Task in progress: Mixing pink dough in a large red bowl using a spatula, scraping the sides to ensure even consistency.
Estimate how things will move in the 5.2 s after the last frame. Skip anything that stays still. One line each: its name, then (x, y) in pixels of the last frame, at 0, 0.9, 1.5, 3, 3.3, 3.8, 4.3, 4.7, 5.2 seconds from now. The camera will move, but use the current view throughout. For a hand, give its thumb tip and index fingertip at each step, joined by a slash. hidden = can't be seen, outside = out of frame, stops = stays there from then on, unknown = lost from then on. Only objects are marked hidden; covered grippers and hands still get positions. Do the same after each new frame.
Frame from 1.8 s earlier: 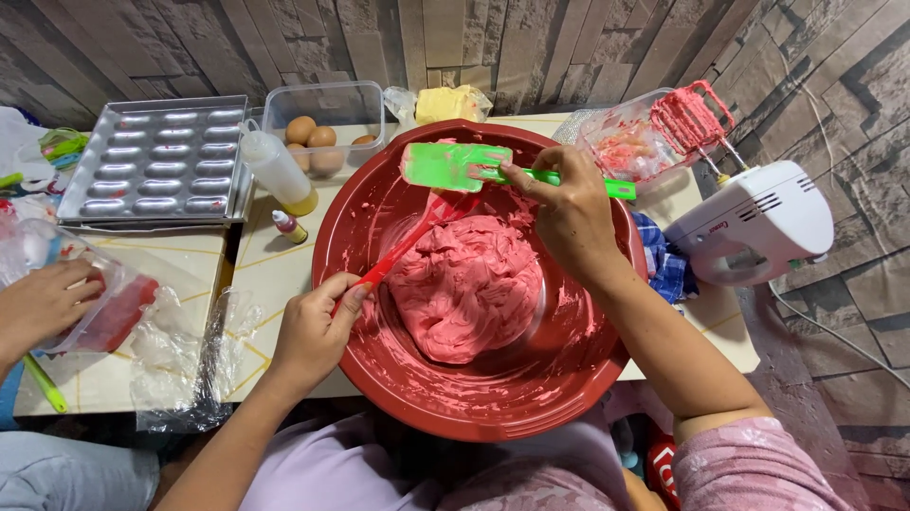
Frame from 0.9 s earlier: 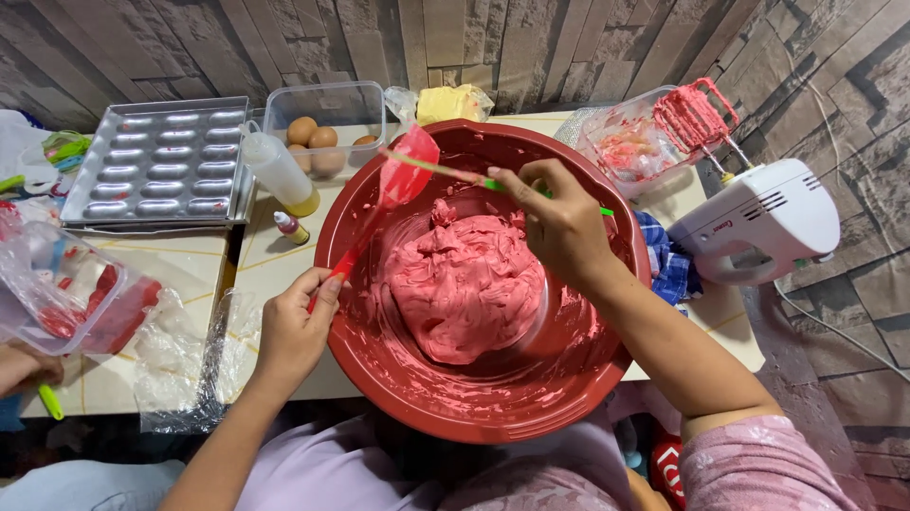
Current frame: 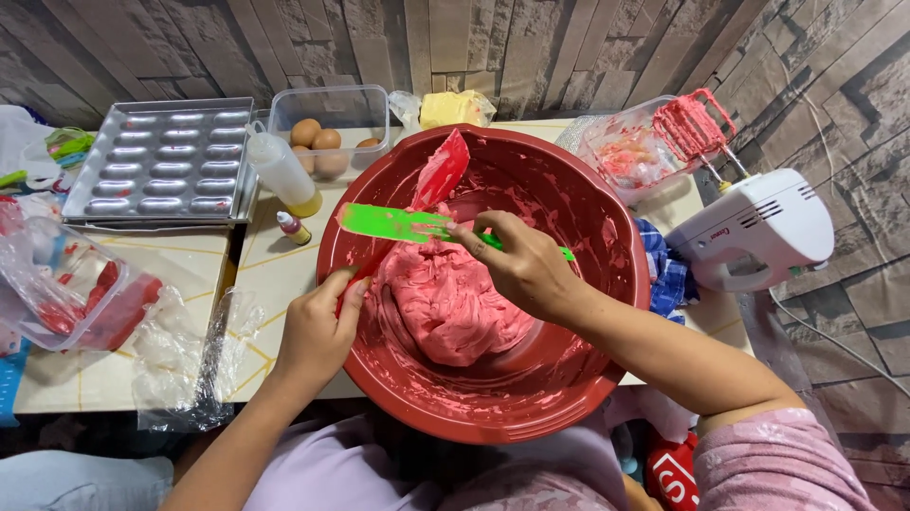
red spatula: (417, 207) (411, 214) (416, 220) (404, 198) (402, 219) (395, 214) (394, 220) (372, 216) (371, 208)
green spatula: (446, 231) (462, 195) (451, 210) (442, 227) (451, 211) (453, 208) (450, 211) (452, 216) (452, 219)
left hand: (358, 286)/(363, 276) (359, 289)/(370, 292) (362, 289)/(371, 292) (348, 284)/(360, 294) (350, 284)/(366, 292) (345, 280)/(359, 293) (348, 284)/(363, 292) (335, 284)/(348, 290) (332, 282)/(349, 287)
right hand: (489, 240)/(455, 229) (501, 220)/(470, 197) (494, 227)/(461, 207) (483, 240)/(448, 225) (489, 231)/(456, 212) (491, 231)/(459, 211) (489, 231)/(455, 212) (497, 231)/(457, 215) (496, 232)/(458, 217)

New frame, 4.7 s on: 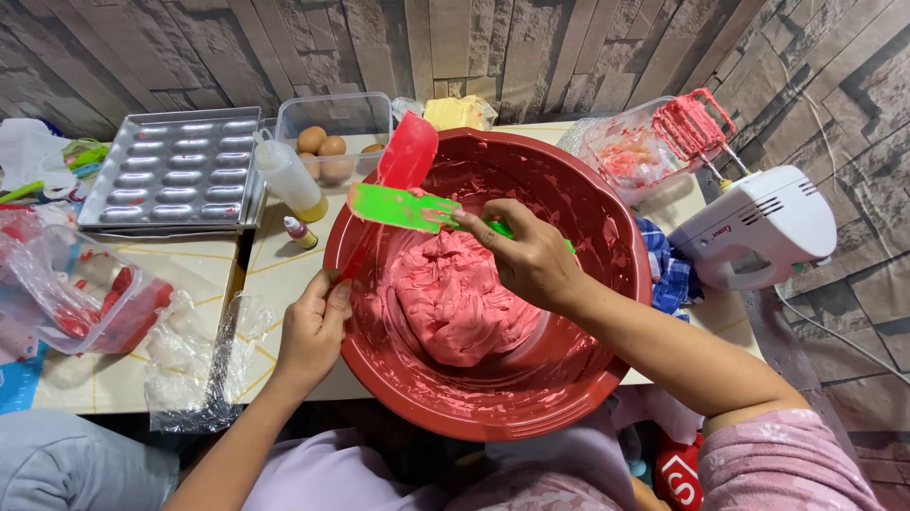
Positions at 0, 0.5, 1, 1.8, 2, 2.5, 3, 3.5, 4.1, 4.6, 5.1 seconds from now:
red spatula: (375, 217) (374, 210) (386, 202) (372, 204) (384, 197) (398, 211) (404, 219) (434, 229) (416, 227) (371, 191) (398, 205)
green spatula: (454, 216) (454, 218) (450, 228) (453, 213) (467, 191) (492, 167) (525, 152) (513, 167) (505, 176) (501, 184) (525, 153)
left hand: (340, 284)/(353, 290) (337, 282)/(354, 287) (344, 284)/(352, 280) (331, 281)/(349, 293) (337, 282)/(355, 291) (345, 284)/(362, 291) (346, 290)/(367, 300) (371, 293)/(395, 308) (358, 296)/(382, 312) (329, 277)/(350, 294) (352, 282)/(372, 300)
right hand: (497, 229)/(458, 215) (497, 230)/(459, 216) (492, 233)/(455, 224) (499, 229)/(460, 212) (510, 215)/(474, 190) (534, 195)/(501, 162) (535, 179)/(530, 139) (532, 180)/(519, 158) (520, 185)/(509, 160) (514, 189)/(502, 167) (528, 178)/(523, 151)

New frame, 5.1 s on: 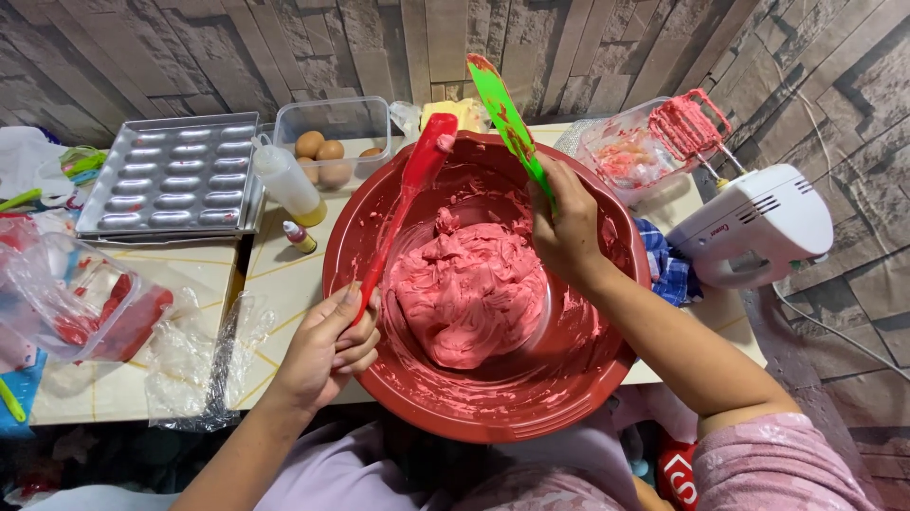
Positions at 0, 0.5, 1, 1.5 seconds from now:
red spatula: (402, 209) (430, 225) (408, 215) (387, 208)
green spatula: (529, 155) (533, 164) (513, 175) (517, 171)
left hand: (357, 286)/(377, 304) (375, 292)/(393, 313) (356, 292)/(371, 316) (341, 296)/(353, 318)
right hand: (532, 180)/(526, 153) (548, 184)/(528, 165) (523, 179)/(505, 171) (525, 184)/(513, 164)

